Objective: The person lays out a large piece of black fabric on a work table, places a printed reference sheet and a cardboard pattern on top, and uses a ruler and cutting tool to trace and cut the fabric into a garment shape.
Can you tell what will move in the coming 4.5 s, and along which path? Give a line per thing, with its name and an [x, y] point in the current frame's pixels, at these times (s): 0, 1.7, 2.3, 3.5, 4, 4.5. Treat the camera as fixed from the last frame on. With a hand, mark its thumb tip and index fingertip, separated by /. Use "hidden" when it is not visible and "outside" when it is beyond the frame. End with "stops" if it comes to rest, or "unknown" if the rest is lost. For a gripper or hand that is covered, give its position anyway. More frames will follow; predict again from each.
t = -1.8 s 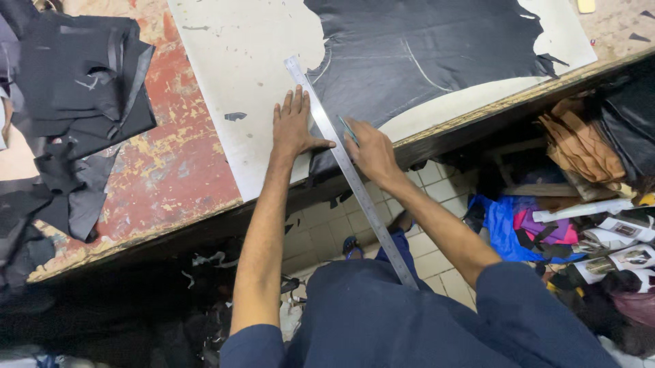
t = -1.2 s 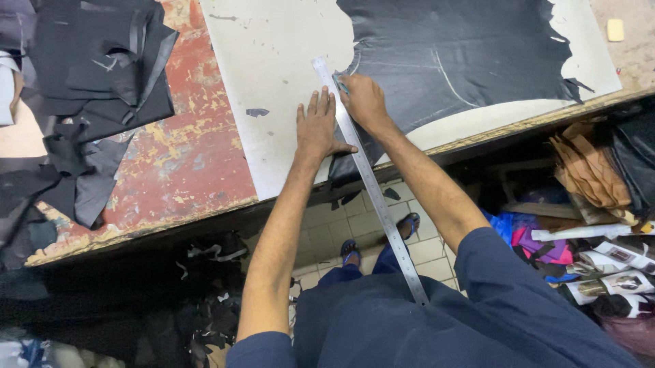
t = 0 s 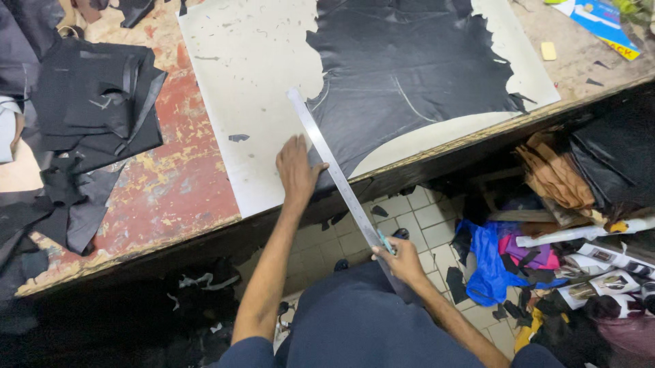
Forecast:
long steel ruler: [345, 191] [449, 66] stops
teal utility knife: [386, 242] [453, 120] [399, 109] [410, 124] [438, 139] [447, 145]
jagged black leather offcut: [323, 184] [149, 157] stops
left hand: [328, 167]/[301, 136] [518, 279]/[541, 285] [382, 95]/[383, 71] [380, 97]/[386, 85] [378, 96]/[385, 84] [421, 170]/[400, 138]
right hand: [377, 248]/[378, 242] [463, 125]/[459, 118] [399, 114]/[395, 98] [410, 130]/[404, 116] [437, 145]/[427, 134] [451, 149]/[436, 140]

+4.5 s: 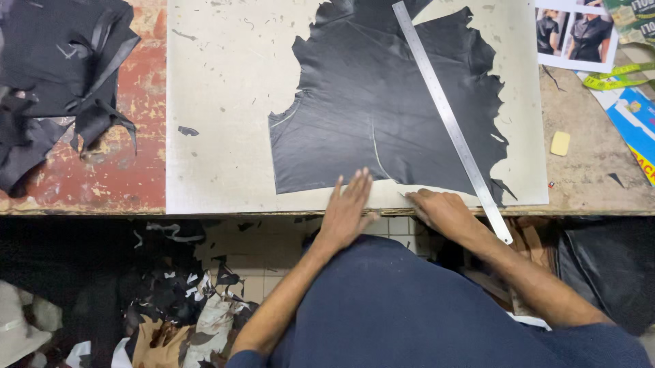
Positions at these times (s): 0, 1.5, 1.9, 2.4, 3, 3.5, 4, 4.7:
teal utility knife: [414, 201] [319, 111] [349, 125] [387, 137] [382, 112] [295, 125] [299, 131] [333, 120]
left hand: [379, 217]/[369, 177] [304, 123]/[311, 103] [294, 119]/[305, 102] [282, 110]/[298, 93] [275, 137]/[253, 114] [283, 141]/[258, 112] [291, 145]/[253, 109] [296, 153]/[261, 119]
right hand: [416, 207]/[406, 192] [323, 117]/[313, 109] [349, 129]/[339, 121] [393, 144]/[382, 135] [383, 121]/[378, 108] [300, 124]/[292, 121] [304, 133]/[295, 131] [336, 129]/[319, 127]

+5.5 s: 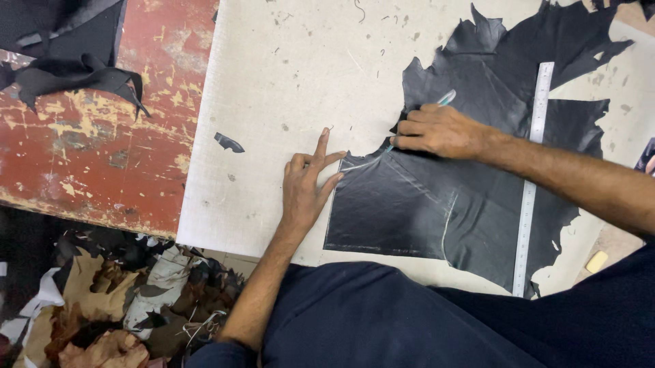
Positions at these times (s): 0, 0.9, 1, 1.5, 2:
long steel ruler: [530, 184] [530, 184] [530, 184] [507, 185] [548, 163]
teal utility knife: [422, 119] [438, 224] [436, 241] [498, 264] [562, 271]
black leather garment panel: [387, 212] [387, 212] [387, 212] [387, 212] [423, 240]
small curved black leather scrap: [363, 158] [358, 150] [295, 104] [256, 86] [256, 86]
left hand: [342, 177]/[324, 133] [321, 137]/[336, 114] [267, 108]/[264, 79] [320, 197]/[307, 192] [319, 190]/[314, 186]
right hand: [411, 139]/[393, 138] [436, 228]/[441, 218] [427, 238]/[438, 231] [490, 265]/[511, 261] [546, 267]/[564, 261]

